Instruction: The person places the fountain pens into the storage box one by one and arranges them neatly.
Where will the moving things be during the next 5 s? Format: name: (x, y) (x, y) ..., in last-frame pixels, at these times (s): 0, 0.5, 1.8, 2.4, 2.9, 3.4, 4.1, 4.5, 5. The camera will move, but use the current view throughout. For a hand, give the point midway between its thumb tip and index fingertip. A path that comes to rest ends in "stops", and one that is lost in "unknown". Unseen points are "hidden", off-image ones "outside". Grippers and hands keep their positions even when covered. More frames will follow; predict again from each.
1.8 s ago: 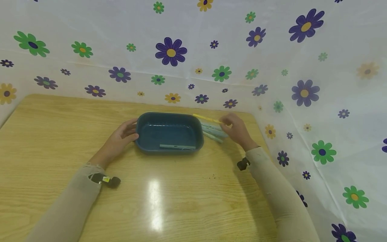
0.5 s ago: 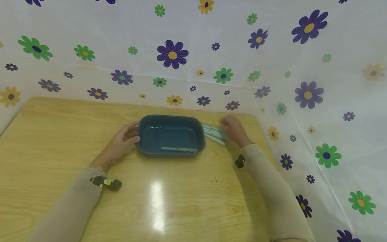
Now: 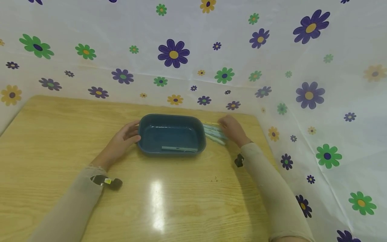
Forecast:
right hand: (220, 123) (221, 124) (221, 124) (217, 129) (213, 131) (204, 132) (195, 138) (193, 145) (191, 146)

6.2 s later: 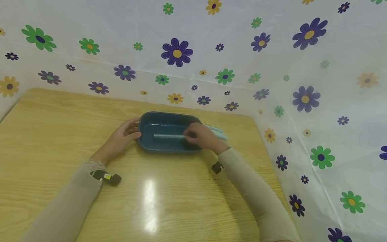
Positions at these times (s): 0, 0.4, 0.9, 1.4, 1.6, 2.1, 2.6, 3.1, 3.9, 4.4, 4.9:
light blue fountain pen: (173, 136) (174, 134) (175, 131) (175, 130) (176, 130) (177, 129) (180, 128) (184, 127) (190, 127) (192, 126) (195, 126)
right hand: (186, 136) (187, 134) (187, 132) (187, 132) (188, 131) (189, 131) (192, 130) (195, 129) (199, 129) (201, 129) (204, 129)

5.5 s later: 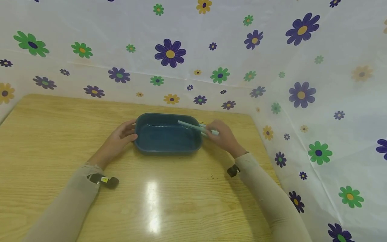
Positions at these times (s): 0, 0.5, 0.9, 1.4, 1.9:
light blue fountain pen: (198, 128) (207, 129) (213, 131) (213, 137) (212, 138)
right hand: (207, 131) (214, 133) (219, 135) (221, 139) (218, 143)

